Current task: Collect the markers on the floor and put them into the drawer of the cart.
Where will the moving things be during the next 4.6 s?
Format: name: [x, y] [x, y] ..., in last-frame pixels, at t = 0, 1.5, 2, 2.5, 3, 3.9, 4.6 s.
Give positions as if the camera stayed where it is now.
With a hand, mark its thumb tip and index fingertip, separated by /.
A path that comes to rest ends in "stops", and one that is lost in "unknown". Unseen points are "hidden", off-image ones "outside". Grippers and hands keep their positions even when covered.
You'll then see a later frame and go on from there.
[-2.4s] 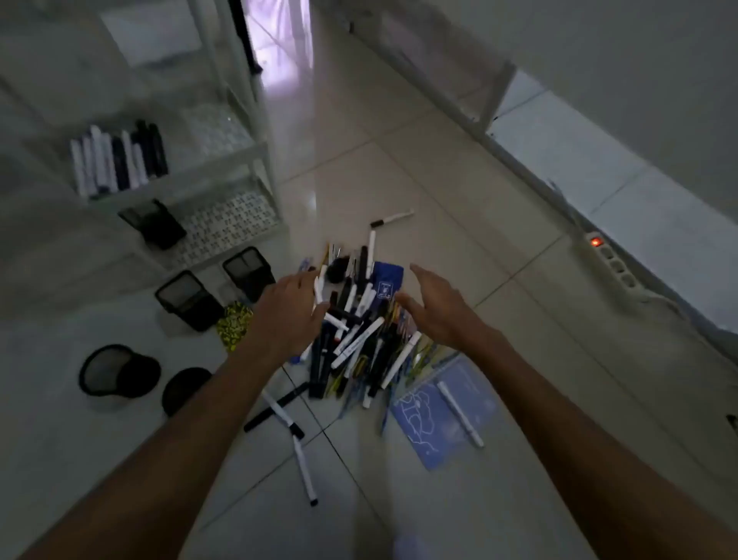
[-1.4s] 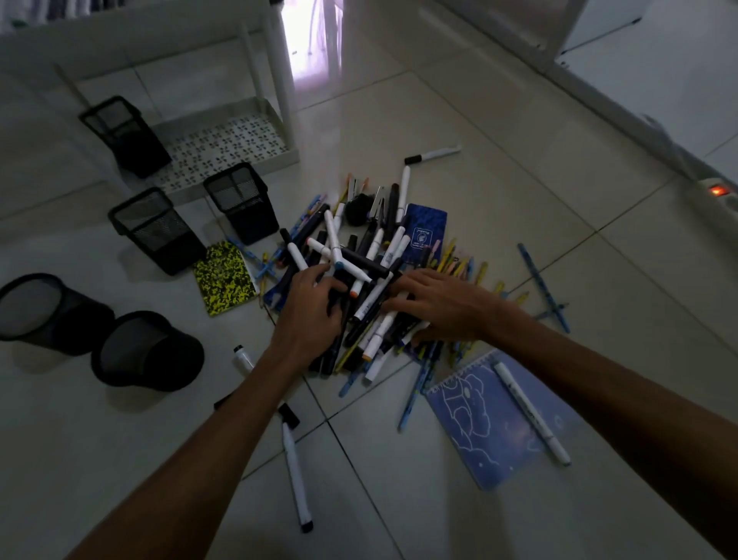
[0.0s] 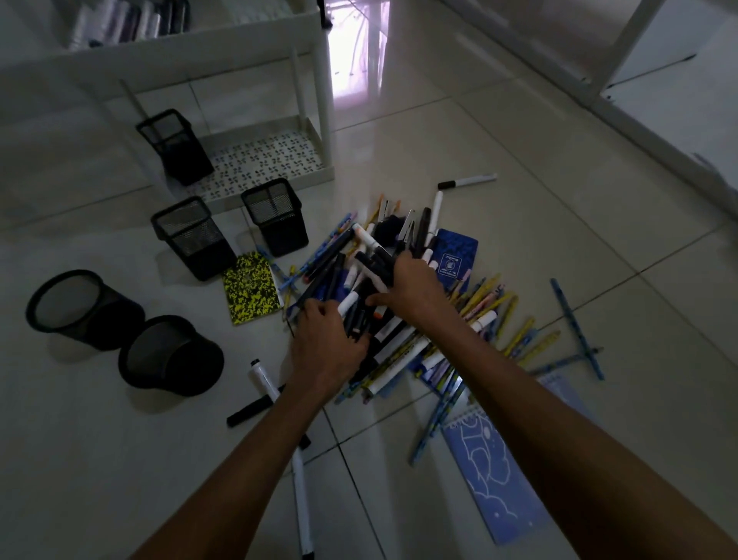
bunch of black and white markers: [344, 309] [283, 244] [169, 67] [157, 21] stops
bunch of mostly black markers: [381, 256] [406, 232] [296, 65] [275, 29] [231, 20] [227, 5] [217, 8]
left hand: [369, 327]/[334, 306] [282, 227]/[305, 237] outside/[158, 37] outside outside [176, 2]/outside [172, 7]/outside
right hand: [364, 298]/[398, 267] [375, 229]/[392, 251] [226, 8]/[249, 39] outside/[227, 1] outside/[203, 4] outside [209, 7]/[223, 8]

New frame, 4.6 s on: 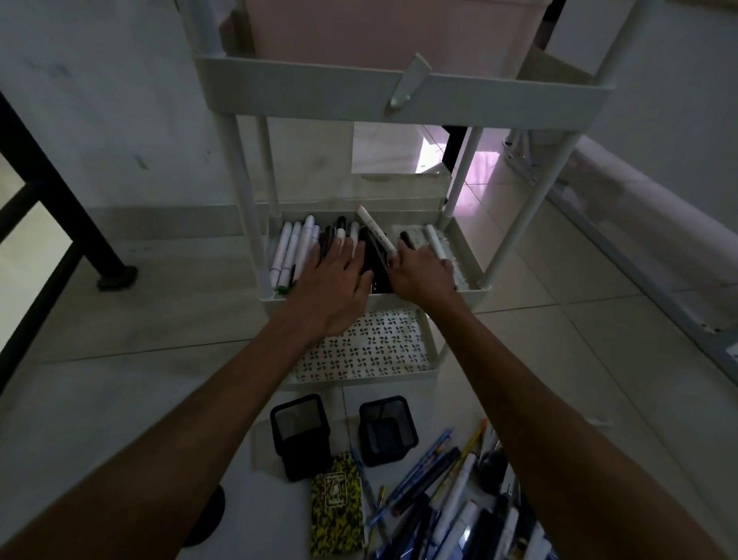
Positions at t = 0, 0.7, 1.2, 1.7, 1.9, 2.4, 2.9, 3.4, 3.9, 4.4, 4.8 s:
bunch of black and white markers: hidden hidden hidden outside outside outside [466, 539] [450, 524] [422, 491] [432, 451] [404, 276]
bunch of black and white markers: hidden hidden hidden outside outside outside outside outside [504, 544] [504, 472] [470, 347]
left hand: [368, 270]/[359, 236] [401, 270]/[387, 231] [478, 441]/[508, 419] outside outside/[481, 547] outside/[469, 538] [474, 555]/[461, 538] [455, 534]/[454, 526] [422, 507]/[422, 497] [434, 473]/[437, 460] [404, 297]/[379, 272]
right hand: [390, 257]/[396, 249] [420, 266]/[434, 246] [506, 413]/[510, 383] outside outside outside outside outside outside/[505, 542] [493, 457]/[476, 459] [452, 333]/[446, 344]

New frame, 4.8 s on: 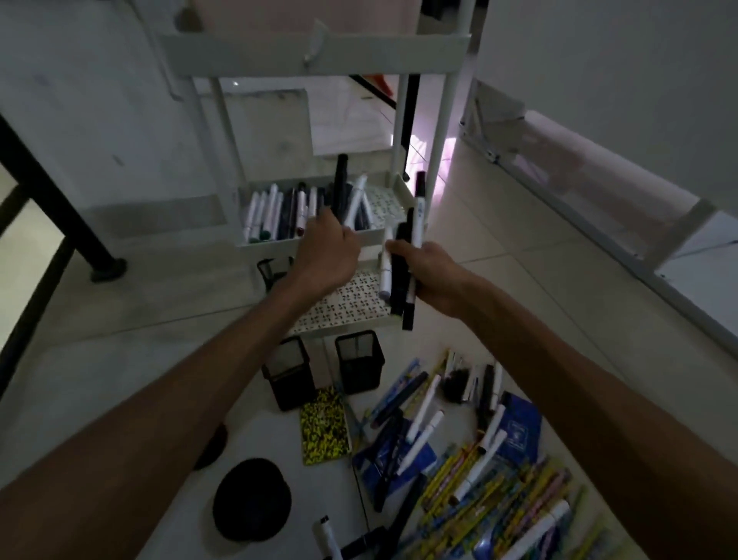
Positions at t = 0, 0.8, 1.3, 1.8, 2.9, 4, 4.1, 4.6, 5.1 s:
bunch of black and white markers: [345, 206] [313, 204] [317, 205] [321, 207] hidden hidden hidden hidden hidden
bunch of black and white markers: [404, 256] [386, 193] [367, 198] [364, 202] hidden hidden hidden hidden hidden
bunch of black and white markers: [411, 436] [411, 436] [411, 436] [411, 436] [414, 423] [410, 413] [411, 406] [403, 400] [411, 403]
bunch of black and white markers: [489, 433] [489, 433] [489, 433] [489, 433] [484, 421] [467, 430] [470, 409] [475, 410] [509, 393]
left hand: [346, 221]/[328, 208] [326, 207]/[313, 188] [328, 213]/[309, 189] [333, 210]/[311, 185] [425, 444]/[407, 417] [420, 429]/[406, 412] [418, 428]/[405, 409] [415, 398]/[414, 389] [428, 391]/[428, 383]
right hand: [388, 245]/[386, 258] [366, 189]/[387, 182] [354, 200]/[370, 186] [348, 208]/[351, 188] [503, 465]/[487, 404] [479, 433]/[464, 416] [477, 419]/[470, 405] [470, 399]/[460, 412] [498, 381]/[504, 400]

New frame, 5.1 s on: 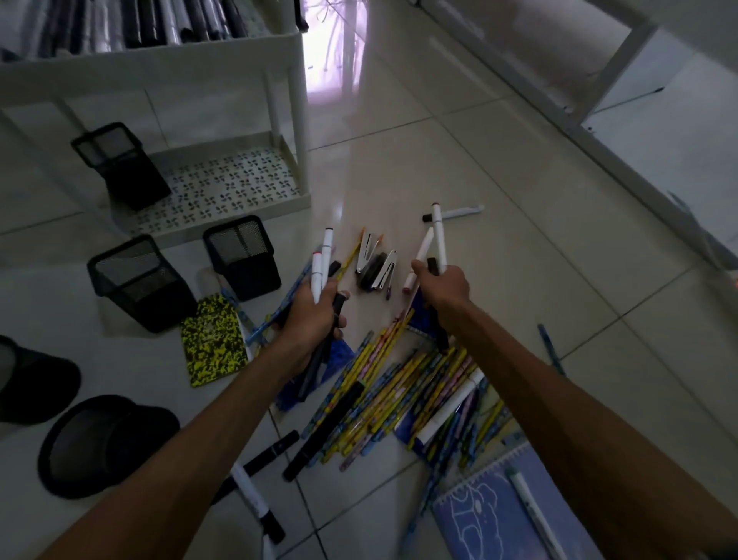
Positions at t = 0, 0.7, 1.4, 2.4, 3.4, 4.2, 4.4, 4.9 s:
bunch of black and white markers: [322, 298] [284, 200] outside outside outside outside outside outside
bunch of black and white markers: [434, 271] [370, 198] outside outside outside outside outside outside
left hand: [333, 279]/[335, 270] [298, 169]/[307, 183] outside outside outside [89, 4]/outside outside outside
right hand: [417, 257]/[425, 277] [356, 180]/[351, 197] outside outside outside outside outside outside

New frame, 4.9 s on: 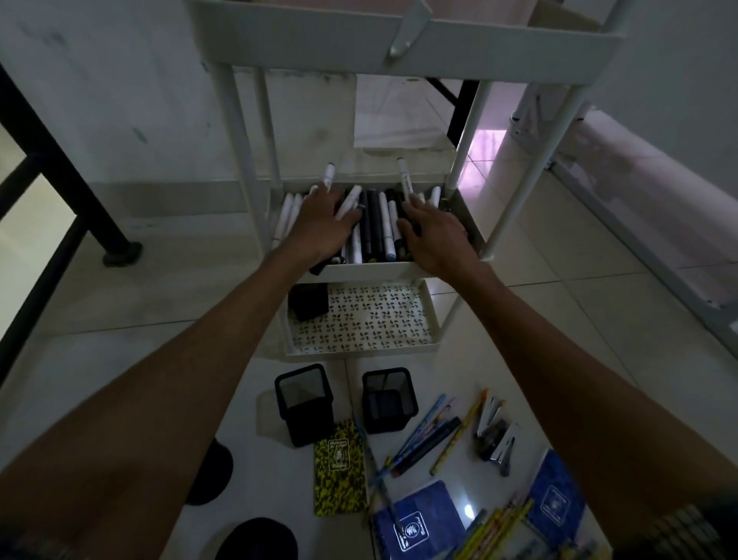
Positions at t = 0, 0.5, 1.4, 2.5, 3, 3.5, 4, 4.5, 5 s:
bunch of black and white markers: [334, 208] [330, 203] [323, 220] stops
bunch of black and white markers: [412, 208] [424, 220] [453, 232] hidden hidden hidden hidden hidden hidden
black marker: [426, 446] [426, 446] [426, 446] [438, 450] [477, 482] outside outside [534, 438] [447, 490]
white marker with purple tip: hidden hidden outside outside outside outside outside [590, 394] [560, 385]
white marker with black cap: hidden hidden hidden [584, 404] [584, 404] [584, 404] [584, 404] [584, 404] [564, 385]
left hand: [357, 204]/[343, 177] [350, 200]/[332, 180] [408, 231]/[388, 195] [425, 462]/[423, 447] [475, 511]/[466, 481] outside outside [549, 450]/[538, 430] [460, 504]/[450, 483]
right hand: [401, 219]/[401, 204] [411, 233]/[413, 219] [436, 258]/[441, 227] [581, 543]/[573, 513] outside outside outside [589, 408]/[590, 402] [562, 398]/[570, 387]

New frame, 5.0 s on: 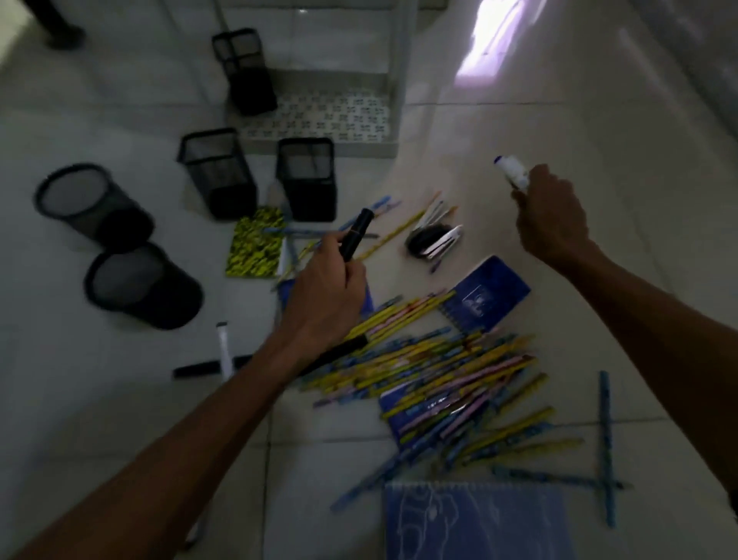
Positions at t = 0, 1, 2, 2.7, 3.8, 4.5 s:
black marker: [347, 247] [145, 418] [130, 361] outside outside outside
white marker with purple tip: [521, 179] [287, 349] [236, 342] outside outside outside
white marker with teal tip: hidden [286, 343] [239, 329] outside outside outside
white marker with black cap: [525, 177] [294, 345] [246, 333] outside hidden hidden
white marker with black tip: [197, 525] hidden [73, 394] outside hidden hidden
white marker with black cap: [226, 358] [226, 358] [148, 345] outside outside outside
black marker: [219, 367] [219, 367] [236, 331] outside outside outside
black marker: [329, 357] [306, 367] hidden outside outside outside
left hand: [354, 254]/[350, 239] [157, 416]/[162, 430] [157, 350]/[156, 355] outside outside outside
right hand: [518, 192]/[534, 185] [290, 378]/[289, 336] [249, 342]/[247, 324] outside outside outside

